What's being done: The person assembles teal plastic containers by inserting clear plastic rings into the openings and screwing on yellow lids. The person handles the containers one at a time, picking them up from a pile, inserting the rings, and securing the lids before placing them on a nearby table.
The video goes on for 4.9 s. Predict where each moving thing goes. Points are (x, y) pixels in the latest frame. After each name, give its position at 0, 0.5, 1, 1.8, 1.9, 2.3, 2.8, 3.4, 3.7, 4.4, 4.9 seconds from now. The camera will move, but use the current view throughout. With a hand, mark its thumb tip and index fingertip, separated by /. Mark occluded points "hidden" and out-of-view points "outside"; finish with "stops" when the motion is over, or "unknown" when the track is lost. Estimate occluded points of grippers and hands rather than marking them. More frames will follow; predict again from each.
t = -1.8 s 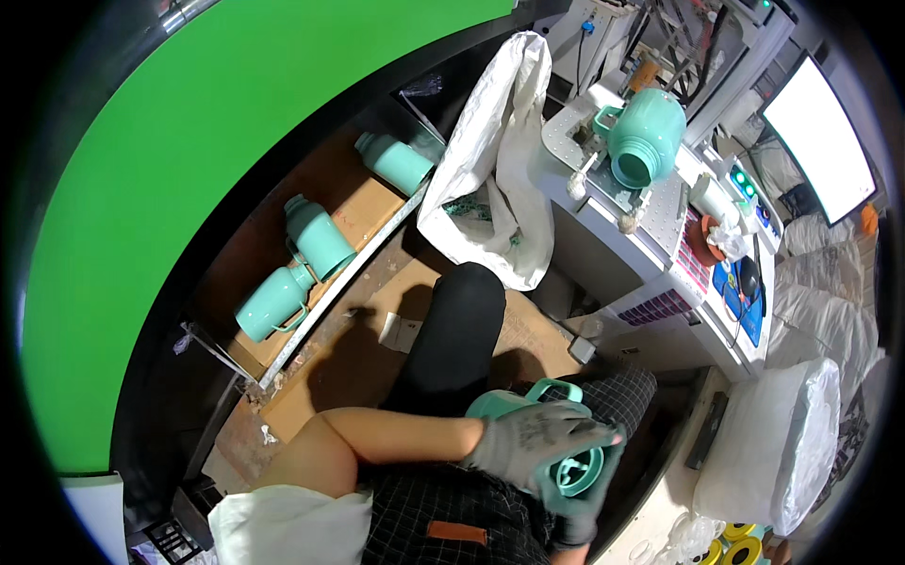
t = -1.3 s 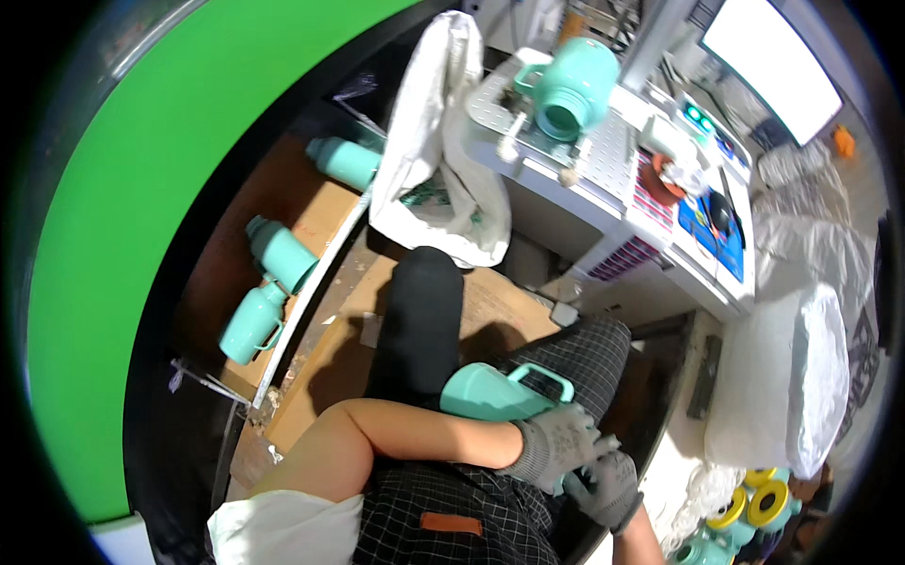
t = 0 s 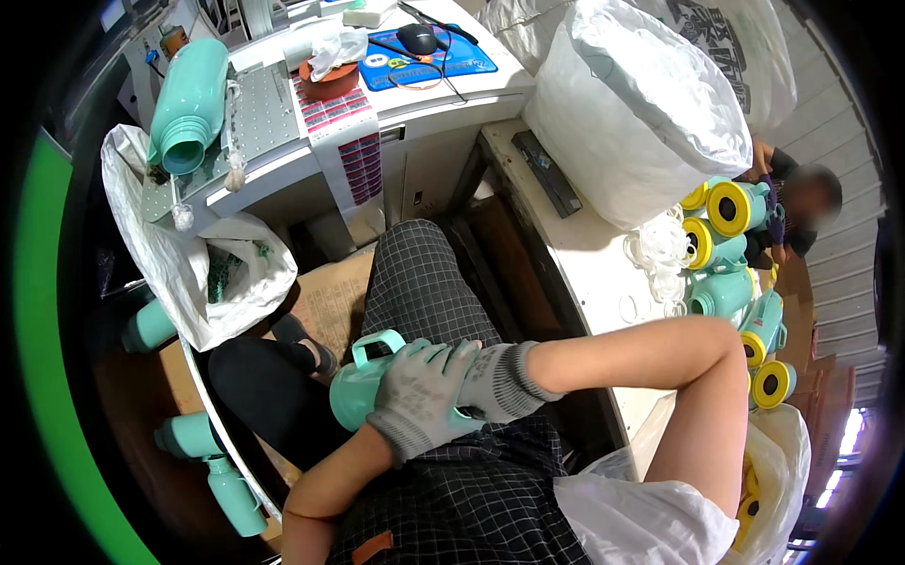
teal plastic jug: (389, 391) (355, 409) (333, 399) (378, 386) (421, 380) (436, 382) (425, 389) (375, 383) (374, 394) (459, 394) (512, 273)
clear plastic ring: hidden hidden hidden hidden (633, 305) (621, 314) (427, 365) hidden hidden hidden hidden
left hand: (481, 415)/(471, 339) (451, 399)/(443, 324) (408, 392)/(379, 326) (393, 423)/(365, 353) (402, 411)/(387, 342) (403, 398)/(398, 328) (395, 407)/(385, 386) (388, 394)/(376, 352) (357, 373)/(358, 350) (438, 407)/(425, 358) (349, 185)/(333, 178)
right hand: (473, 410)/(465, 404) (445, 383)/(441, 364) (552, 347)/(526, 340) (471, 308)/(470, 303) (553, 308)/(553, 307) (602, 310)/(612, 309) (404, 392)/(403, 354) (393, 422)/(388, 390) (384, 420)/(387, 395) (507, 407)/(515, 355) (549, 360)/(589, 301)

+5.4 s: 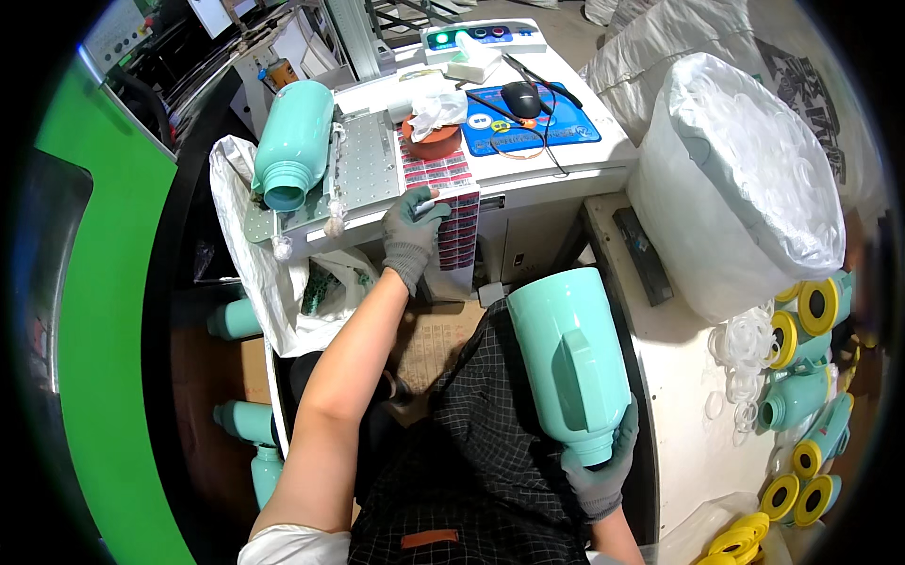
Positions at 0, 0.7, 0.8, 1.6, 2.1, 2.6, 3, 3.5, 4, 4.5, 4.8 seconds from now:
teal plastic jug: (571, 362) (558, 376) (556, 377) (542, 285) (292, 145) (294, 130) (297, 141) stops
teal plastic jug: (293, 141) (293, 141) (293, 141) (291, 139) (382, 443) (366, 444) (373, 430) (445, 424) (467, 404) (446, 407) (457, 406)
yellow screw lid: hidden hidden hidden hidden hidden hidden hidden (734, 554) (743, 506) (562, 426) (587, 418)
red and white barcode sticker: (426, 206) (518, 339) (516, 340) (520, 218) hidden hidden hidden hidden hidden hidden hidden
left hand: (450, 209)/(437, 193) (497, 332)/(505, 335) (500, 337)/(506, 335) (298, 206)/(305, 174) (411, 457)/(364, 389) (398, 463)/(368, 400) (309, 422)/(296, 381) (359, 373)/(382, 370) (371, 384)/(389, 375) (353, 402)/(373, 390) (369, 404)/(387, 393)
right hand: (569, 451)/(631, 399) (537, 463)/(600, 429) (534, 463)/(593, 431) (558, 395)/(635, 328) (327, 217)/(288, 170) (303, 195)/(277, 164) (395, 330)/(392, 280) (732, 537)/(731, 555) (715, 514)/(737, 511) (580, 439)/(589, 415) (586, 428)/(599, 402)

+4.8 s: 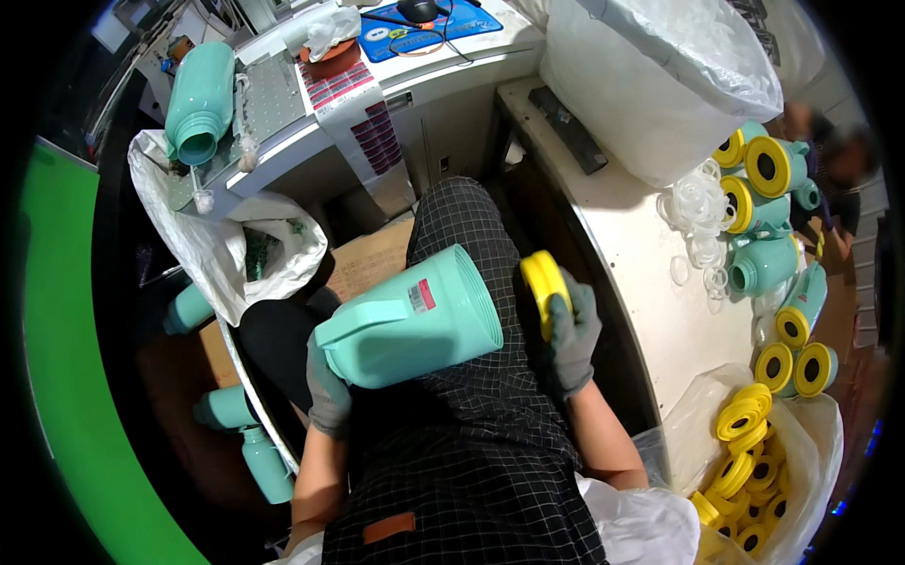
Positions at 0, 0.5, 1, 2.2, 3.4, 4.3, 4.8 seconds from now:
teal plastic jug: (410, 319) (396, 348) (438, 328) hidden hidden (809, 265) (809, 265)
teal plastic jug: (188, 308) (188, 308) (188, 308) (188, 308) (192, 355) (375, 385) (355, 377)
yellow screw lid: (544, 294) (483, 314) (526, 265) hidden hidden (795, 291) (795, 291)
left hand: (322, 340)/(337, 325) (333, 349)/(351, 330) (303, 355)/(301, 326) (266, 357)/(259, 359) (219, 377)/(210, 372) (476, 396)/(466, 301) (431, 396)/(407, 322)
right hand: (546, 305)/(554, 275) (490, 369)/(495, 300) (547, 295)/(530, 262) (608, 239)/(603, 221) (359, 307)/(355, 288) (477, 381)/(468, 366) (497, 385)/(488, 362)

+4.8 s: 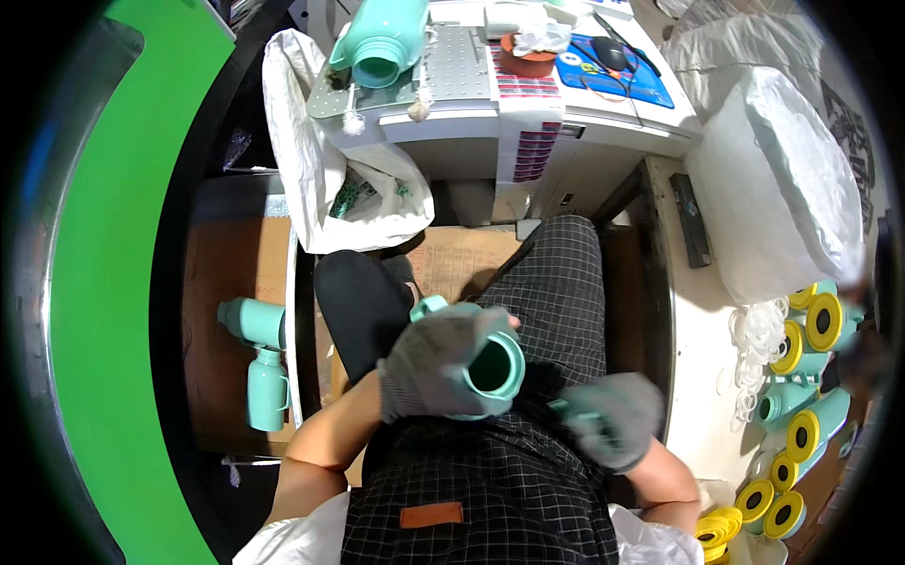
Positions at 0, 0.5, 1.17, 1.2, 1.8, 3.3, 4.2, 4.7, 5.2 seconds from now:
teal plastic jug: (467, 360) (452, 366) (522, 366) (528, 363) (471, 348) (532, 373) (622, 292) (617, 295) (609, 304)
clear plastic ring: hidden hidden (717, 370) (717, 361) (525, 329) hidden hidden hidden hidden
red and white barcode sticker: hidden hidden hidden hidden hidden hidden hidden (522, 137) (586, 257)
left hand: (507, 403)/(523, 330) (496, 426)/(511, 358) (517, 380)/(556, 330) (520, 381)/(553, 317) (507, 387)/(507, 361) (541, 383)/(546, 320) (533, 143)/(505, 107) (527, 149)/(522, 134) (574, 251)/(579, 253)
right hand: (570, 416)/(575, 393) (484, 259)/(516, 210) (709, 372)/(715, 374) (701, 363)/(707, 361) (512, 388)/(521, 358) (557, 407)/(594, 367) (606, 386)/(669, 354) (592, 389)/(658, 353) (574, 395)/(652, 361)

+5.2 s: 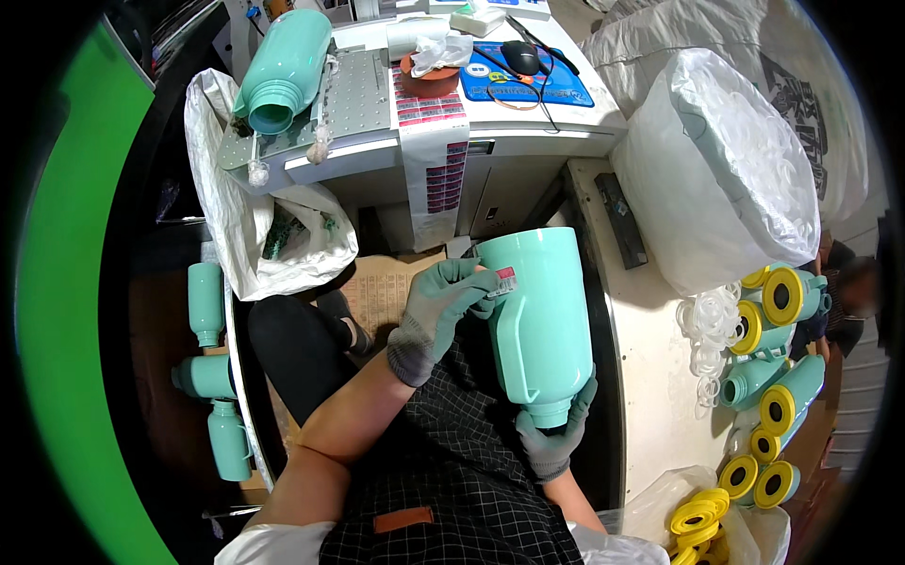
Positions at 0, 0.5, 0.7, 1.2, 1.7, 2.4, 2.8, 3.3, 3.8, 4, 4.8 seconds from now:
teal plastic jug: (286, 69) (286, 69) (286, 69) (239, 325) (332, 388) (405, 398) (439, 405) (424, 360) (477, 406) (481, 402) (440, 399)
teal plastic jug: (537, 322) (546, 317) (553, 278) (402, 103) (282, 62) (285, 68) stops
yellow screw lid: hidden hidden hidden hidden hidden hidden (708, 503) (585, 307) (583, 391) (585, 386) (526, 400)
red and white barcode sticker: hidden hidden hidden (352, 68) hidden hidden hidden (476, 387) (530, 388) (534, 384) (452, 358)
red and white barcode sticker: (502, 281) (529, 266) (542, 218) hidden hidden hidden hidden hidden hidden hidden hidden
left hand: (487, 278)/(494, 278) (372, 239)/(340, 212) (287, 153)/(274, 106) (314, 380)/(231, 339) (374, 406)/(332, 338) (360, 386)/(340, 313) (402, 395)/(402, 332) (306, 339)/(327, 329) (380, 392)/(391, 377) (393, 399)/(394, 375) (358, 364)/(396, 352)
right hand: (516, 416)/(593, 371) (542, 406)/(602, 362) (561, 377)/(627, 330) (431, 197)/(474, 120) (279, 131)/(261, 83) (621, 365)/(657, 353) (687, 496)/(703, 509) (593, 336)/(601, 290) (607, 416)/(608, 361) (608, 411)/(606, 361) (513, 451)/(537, 384)

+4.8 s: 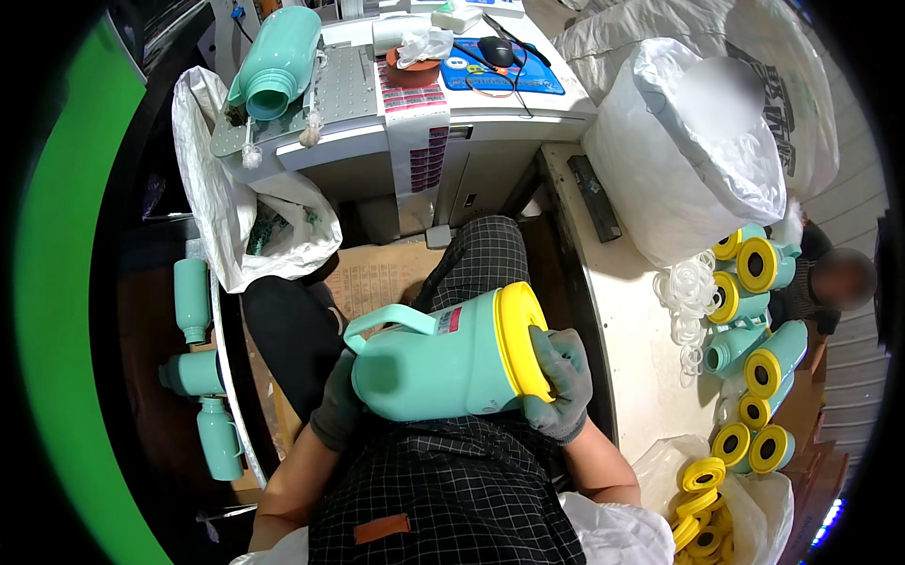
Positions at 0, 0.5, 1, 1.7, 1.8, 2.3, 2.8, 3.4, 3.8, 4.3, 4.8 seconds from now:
teal plastic jug: (438, 360) (443, 336) (539, 332) (711, 321) (728, 320) (788, 311) stops
teal plastic jug: (219, 441) (219, 441) (219, 441) (219, 441) (219, 441) (219, 441) (300, 326) (356, 362) (392, 332) (388, 384) (394, 387)
yellow screw lid: (523, 343) (548, 324) (631, 321) (714, 327) (723, 328) (762, 330) stops
red and white barcode sticker: (447, 321) (497, 314) (638, 356) hidden hidden hidden hidden hidden (795, 338) hidden hidden
left hand: (353, 339)/(389, 328) (331, 332)/(339, 305) (437, 374)/(429, 292) (332, 347)/(294, 326) (281, 366)/(252, 362) (224, 406)/(212, 419) (323, 419)/(311, 392) (395, 402)/(408, 316) (448, 402)/(467, 317) (470, 438)/(492, 353) (424, 419)/(407, 353)
right hand: (513, 405)/(531, 337) (538, 370)/(557, 318) (634, 345)/(619, 323) (705, 295)/(713, 282) (683, 304)/(692, 290) (624, 269)/(626, 255) (380, 260)/(349, 255) (428, 401)/(436, 322) (470, 386)/(466, 368) (478, 426)/(465, 401) (544, 376)/(546, 369)

